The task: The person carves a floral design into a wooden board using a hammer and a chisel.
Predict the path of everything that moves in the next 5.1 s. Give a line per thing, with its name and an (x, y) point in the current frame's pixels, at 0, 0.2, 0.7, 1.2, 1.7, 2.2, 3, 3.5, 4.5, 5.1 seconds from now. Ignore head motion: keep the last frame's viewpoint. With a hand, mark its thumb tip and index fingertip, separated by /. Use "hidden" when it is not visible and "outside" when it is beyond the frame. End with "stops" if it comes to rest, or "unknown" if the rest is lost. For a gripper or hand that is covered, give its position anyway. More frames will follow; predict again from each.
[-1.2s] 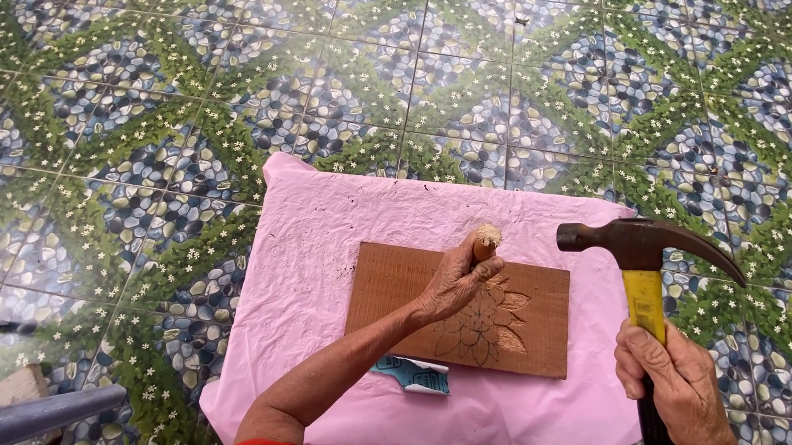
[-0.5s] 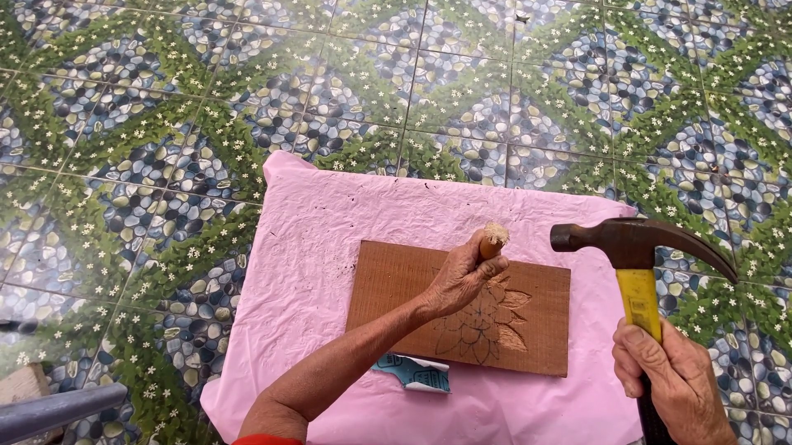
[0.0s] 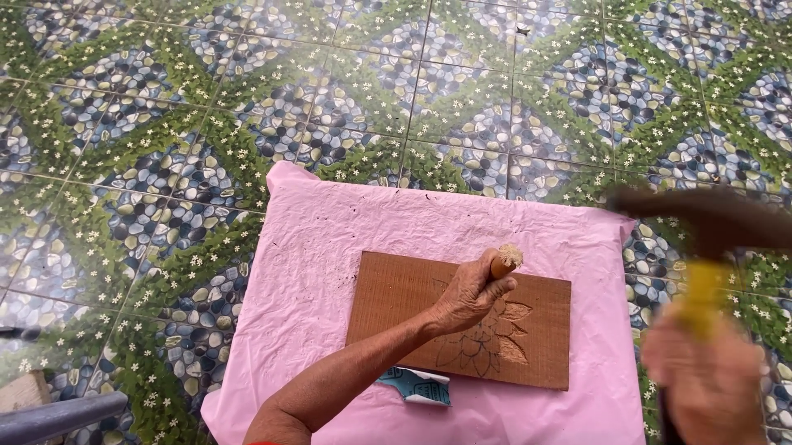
claw hammer with yellow and black handle: (703, 297) (633, 290) (608, 288) (627, 319) (593, 345) (613, 345) (551, 343) (531, 338) (568, 355) (568, 355)
wooden-handled chisel: (497, 269) (495, 270) (491, 268) (434, 262) (333, 316) (349, 327) (412, 309) (382, 329) (374, 300) (438, 292)
teal and white sandpaper piece: (416, 386) (416, 386) (416, 386) (416, 386) (416, 386) (416, 386) (416, 386) (416, 386) (404, 372) (468, 332)
left hand: (515, 284)/(508, 277) (512, 283)/(508, 273) (511, 281)/(504, 273) (451, 267)/(445, 261) (355, 313)/(353, 297) (369, 323)/(366, 310) (453, 319)/(450, 276) (415, 334)/(413, 287) (409, 313)/(403, 264) (457, 303)/(453, 286)
right hand: (673, 326)/(664, 339) (649, 327)/(638, 333) (616, 325)/(605, 334) (609, 351)/(602, 350) (574, 363)/(570, 352) (593, 362)/(587, 357) (546, 361)/(537, 369) (525, 357)/(516, 363) (417, 377)/(426, 348) (485, 333)/(493, 318)

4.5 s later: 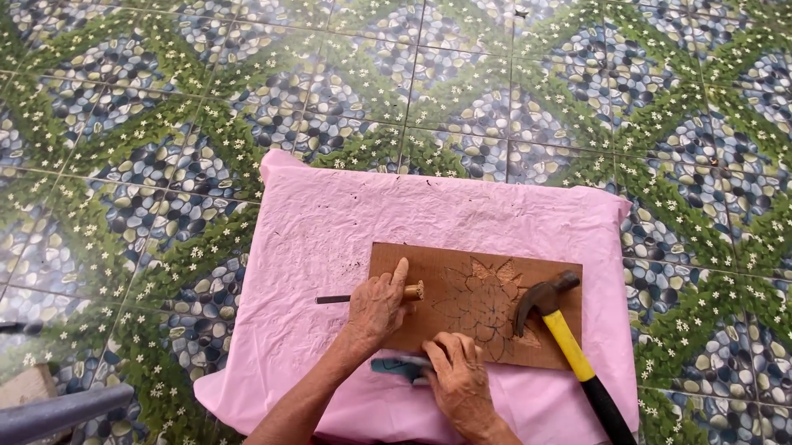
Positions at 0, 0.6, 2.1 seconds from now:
wooden-handled chisel: (374, 295) (438, 286) (388, 311)
teal and white sandpaper piece: (406, 368) (473, 326) (468, 273)
left hand: (409, 308)/(402, 259) (457, 296)/(453, 280) (422, 325)/(424, 283)
right hand: (419, 371)/(427, 342) (486, 325)/(494, 310) (486, 288)/(475, 280)

